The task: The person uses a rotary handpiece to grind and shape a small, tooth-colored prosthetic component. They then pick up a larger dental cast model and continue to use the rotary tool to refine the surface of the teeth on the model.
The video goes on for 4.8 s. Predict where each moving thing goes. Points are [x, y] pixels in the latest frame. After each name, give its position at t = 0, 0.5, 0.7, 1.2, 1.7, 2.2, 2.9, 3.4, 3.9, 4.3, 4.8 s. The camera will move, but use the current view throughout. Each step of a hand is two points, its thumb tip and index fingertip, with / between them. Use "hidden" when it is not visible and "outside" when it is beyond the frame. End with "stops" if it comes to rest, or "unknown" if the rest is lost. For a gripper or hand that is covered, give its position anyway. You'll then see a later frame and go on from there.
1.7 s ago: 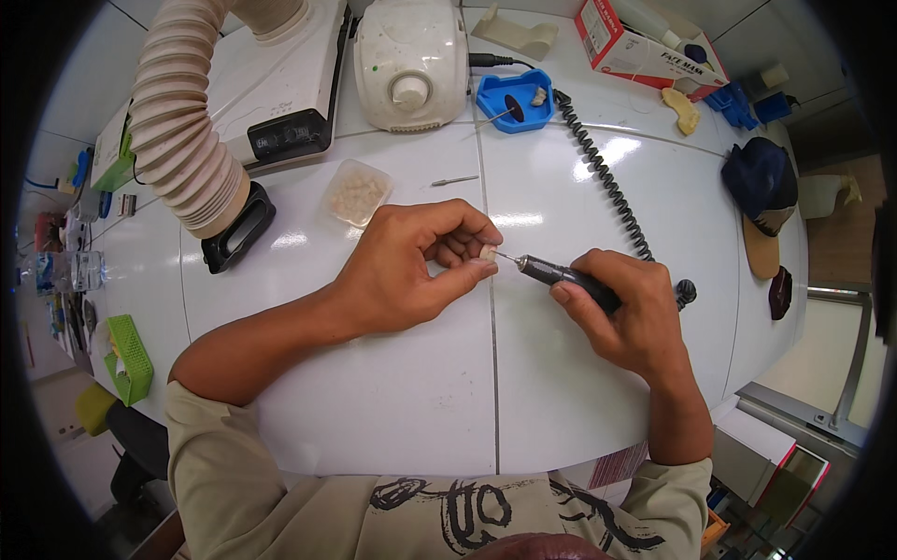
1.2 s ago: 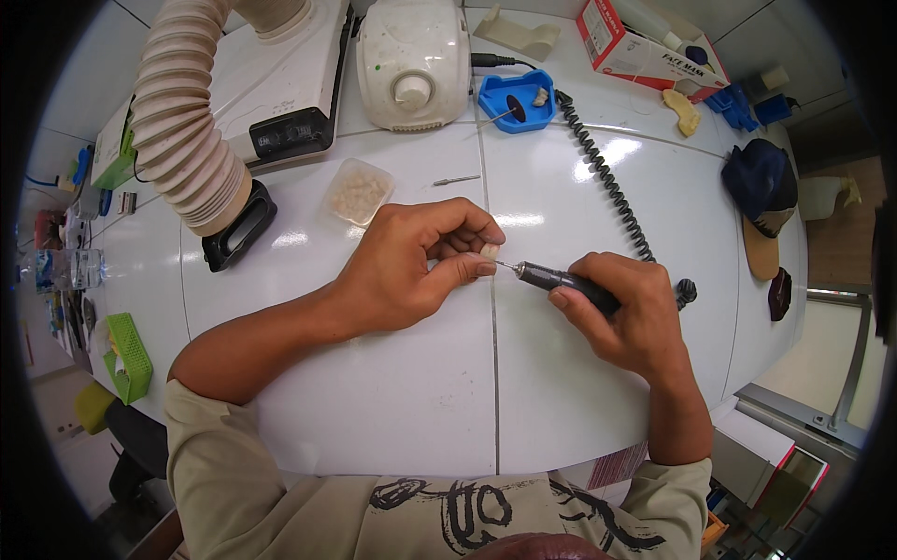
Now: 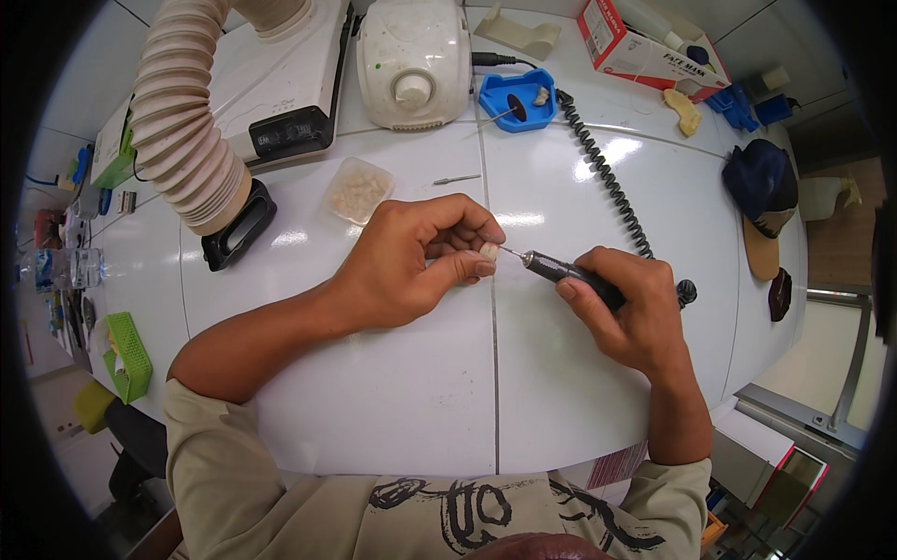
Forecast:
black rotary handpiece with coiled cord: [573, 276] [573, 278] [572, 278] [576, 277] [571, 282] [610, 227] [572, 201] [576, 228] [582, 259] [580, 256] [569, 277]
left hand: [480, 261]/[489, 243] [478, 260]/[489, 243] [478, 260]/[489, 242] [481, 261]/[491, 236] [483, 263]/[490, 237] [501, 239]/[495, 225] [485, 192]/[477, 190] [488, 221]/[478, 203] [486, 262]/[470, 234] [489, 270]/[479, 241] [490, 269]/[484, 242]

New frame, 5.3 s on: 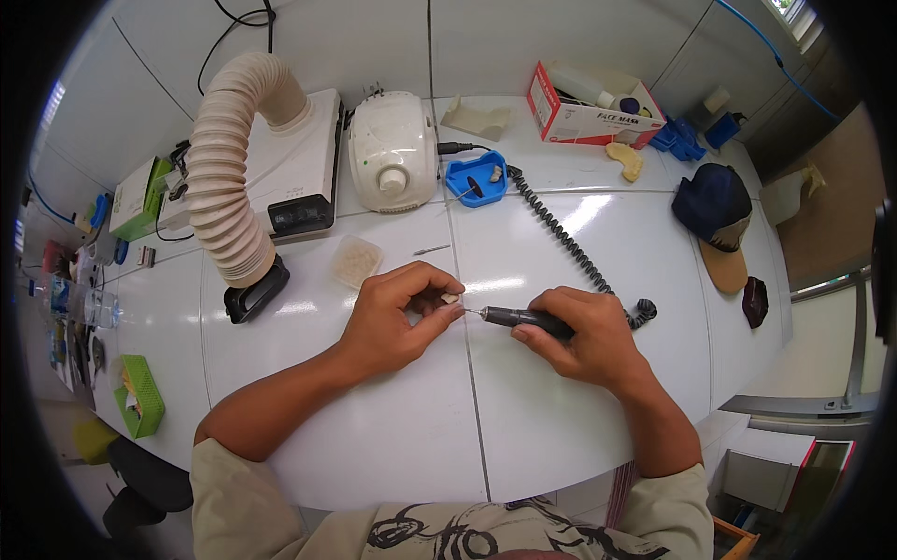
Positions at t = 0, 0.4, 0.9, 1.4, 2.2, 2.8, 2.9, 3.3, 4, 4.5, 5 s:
black rotary handpiece with coiled cord: [530, 321] [553, 275] [620, 214] [663, 216] [657, 212] [656, 211] [655, 209] [657, 210] [655, 208] [660, 202] [645, 217]
yellow dental cast model: [626, 160] [626, 160] [626, 160] [625, 161] [623, 160] [623, 172] [622, 171] [604, 203] [626, 174] [623, 172] [532, 282]
left hand: [454, 311]/[455, 293] [434, 301]/[456, 285] [491, 288]/[507, 267] [621, 181]/[601, 156] [603, 187]/[594, 161] [616, 194]/[601, 173] [616, 193]/[602, 172] [586, 231]/[574, 206] [620, 194]/[605, 176] [624, 191]/[602, 171] [506, 305]/[500, 275]
right hand: [517, 333]/[538, 319] [537, 285]/[559, 285] [620, 211]/[604, 228] [678, 212]/[647, 208] [666, 205]/[637, 207] [665, 204]/[636, 206] [664, 204]/[636, 205] [665, 204]/[636, 209] [664, 202]/[636, 210] [668, 200]/[640, 205] [637, 214]/[625, 219]

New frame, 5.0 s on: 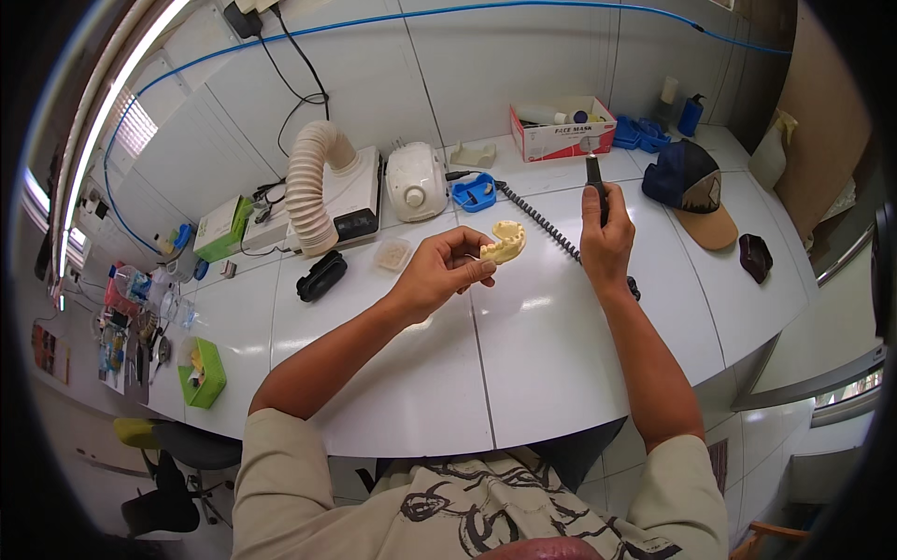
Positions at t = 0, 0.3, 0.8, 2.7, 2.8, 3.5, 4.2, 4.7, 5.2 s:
black rotary handpiece with coiled cord: [598, 192] [541, 234] [515, 283] [505, 318] [505, 318] [503, 321] [509, 307] stops
yellow dental cast model: [506, 244] [465, 281] [453, 284] [459, 297] [458, 297] [458, 292] stops
left hand: [494, 267]/[491, 251] [454, 305]/[457, 285] [433, 291]/[448, 280] [446, 323]/[448, 301] [446, 323]/[448, 300] [444, 320]/[449, 293] [436, 311]/[453, 292] [436, 298]/[461, 283] [446, 307]/[466, 282]
right hand: [587, 189]/[587, 199] [529, 238]/[538, 225] [476, 288]/[471, 244] [487, 312]/[470, 293] [487, 313]/[471, 293] [483, 311]/[473, 296] [482, 304]/[468, 267] [471, 305]/[482, 280] [472, 301]/[483, 279]

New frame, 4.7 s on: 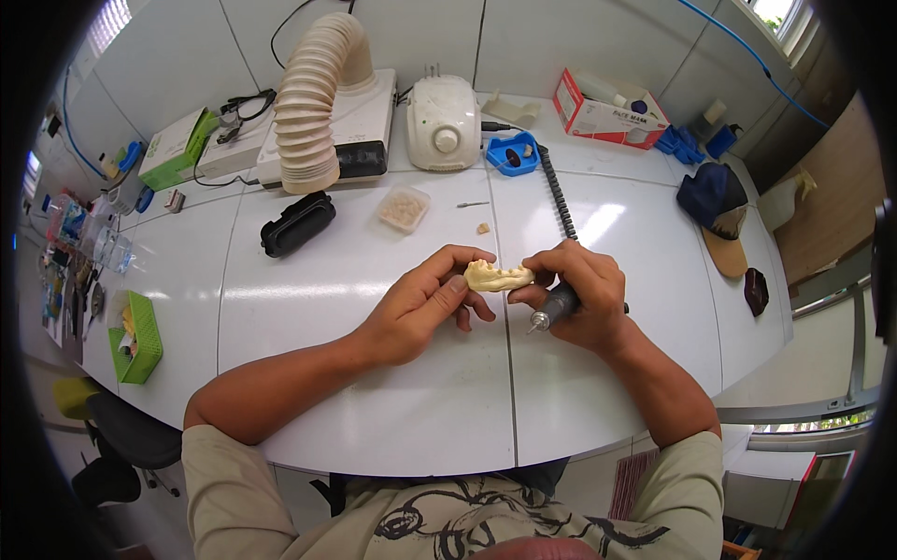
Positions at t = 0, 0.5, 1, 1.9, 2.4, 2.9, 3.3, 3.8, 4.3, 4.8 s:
black rotary handpiece with coiled cord: [563, 300] [563, 299] [565, 297] [553, 301] [548, 300] [546, 299] [558, 300] [562, 292] [537, 280] [530, 291]
yellow dental cast model: [498, 277] [500, 274] [500, 274] [494, 278] [494, 280] [494, 281] [494, 273] [483, 267] [457, 246] [439, 263]
left hand: [465, 279]/[493, 262] [479, 293]/[498, 261] [484, 296]/[498, 278] [477, 292]/[494, 250] [478, 296]/[493, 257] [481, 303]/[493, 259] [475, 302]/[487, 261] [476, 305]/[470, 280] [464, 267]/[449, 216] [471, 298]/[446, 231]
right hand: [507, 294]/[531, 266] [510, 289]/[534, 266] [511, 287]/[531, 265] [513, 298]/[528, 276] [523, 293]/[524, 271] [526, 293]/[525, 269] [512, 294]/[520, 256] [518, 290]/[527, 256] [525, 284]/[541, 282] [516, 292]/[537, 292]

